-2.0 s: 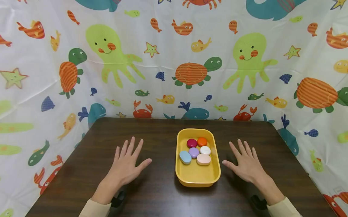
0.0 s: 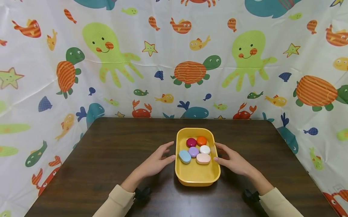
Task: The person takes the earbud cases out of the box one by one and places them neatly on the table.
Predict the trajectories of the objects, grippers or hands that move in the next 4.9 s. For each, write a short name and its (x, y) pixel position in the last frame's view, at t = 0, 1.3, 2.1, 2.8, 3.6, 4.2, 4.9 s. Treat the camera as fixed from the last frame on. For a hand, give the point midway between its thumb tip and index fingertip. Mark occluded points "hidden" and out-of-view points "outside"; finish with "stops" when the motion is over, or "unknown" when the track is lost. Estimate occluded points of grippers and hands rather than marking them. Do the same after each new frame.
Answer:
yellow plastic box: (197, 157) (196, 157) (190, 155) (184, 155) (177, 154) (171, 154) (165, 153)
pale pink oval earbud case: (203, 159) (202, 158) (198, 157) (191, 156) (185, 156) (180, 155) (174, 154)
light blue oval earbud case: (185, 157) (184, 156) (179, 156) (173, 155) (167, 154) (162, 154) (156, 153)
lavender round earbud case: (194, 152) (192, 152) (188, 151) (182, 150) (177, 150) (172, 149) (166, 148)
left hand: (164, 148) (167, 150) (162, 149) (156, 148) (150, 148) (144, 147) (139, 147)

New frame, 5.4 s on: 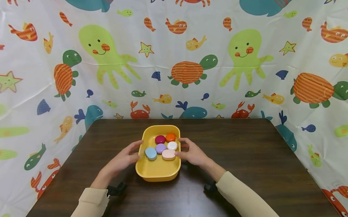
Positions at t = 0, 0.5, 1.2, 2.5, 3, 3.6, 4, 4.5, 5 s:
pale pink oval earbud case: (169, 154) (165, 155) (165, 155) hidden hidden hidden hidden (159, 148) (163, 142)
right hand: (166, 145) (162, 145) (161, 142) (148, 154) (147, 155) (147, 155) (147, 154) (148, 149) (152, 142)

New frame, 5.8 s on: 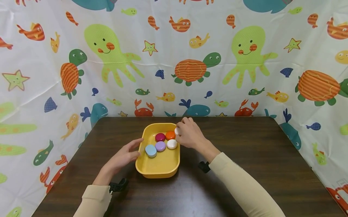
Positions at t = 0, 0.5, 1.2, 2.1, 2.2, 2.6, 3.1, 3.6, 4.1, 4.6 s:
pale pink oval earbud case: (178, 131) (185, 130) (189, 136) (189, 137) (189, 137) hidden hidden hidden (192, 138) (192, 138)
right hand: (166, 131) (173, 130) (177, 135) (176, 134) (176, 134) (173, 130) (168, 128) (159, 132) (151, 138) (144, 144)

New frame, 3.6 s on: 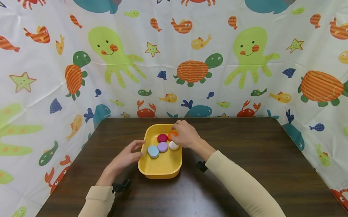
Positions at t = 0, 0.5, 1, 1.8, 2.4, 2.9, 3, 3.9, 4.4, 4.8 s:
right hand: (161, 133) (154, 138) (146, 144) (141, 153) (141, 155) (142, 159) stops

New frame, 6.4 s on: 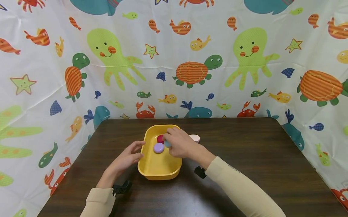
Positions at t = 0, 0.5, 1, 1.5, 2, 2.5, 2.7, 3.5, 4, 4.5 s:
light blue oval earbud case: (167, 144) (177, 140) (187, 134) (197, 130) (201, 133) (203, 138) (203, 138) (204, 138) hidden hidden
right hand: (157, 144) (166, 141) (175, 134) (185, 131) (190, 133) (192, 137) (191, 138) (192, 137) (188, 135) (183, 134)

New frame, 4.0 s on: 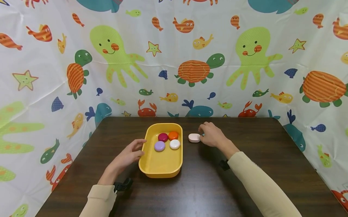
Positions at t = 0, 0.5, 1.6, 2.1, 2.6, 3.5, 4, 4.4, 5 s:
lavender round earbud case: (159, 146) (159, 146) (159, 146) (159, 146) (159, 146) (159, 146) (157, 149) (159, 152) (159, 155)
right hand: (189, 134) (184, 133) (167, 134) (159, 136) (153, 139) (146, 147) (146, 151) (147, 153) (147, 157)

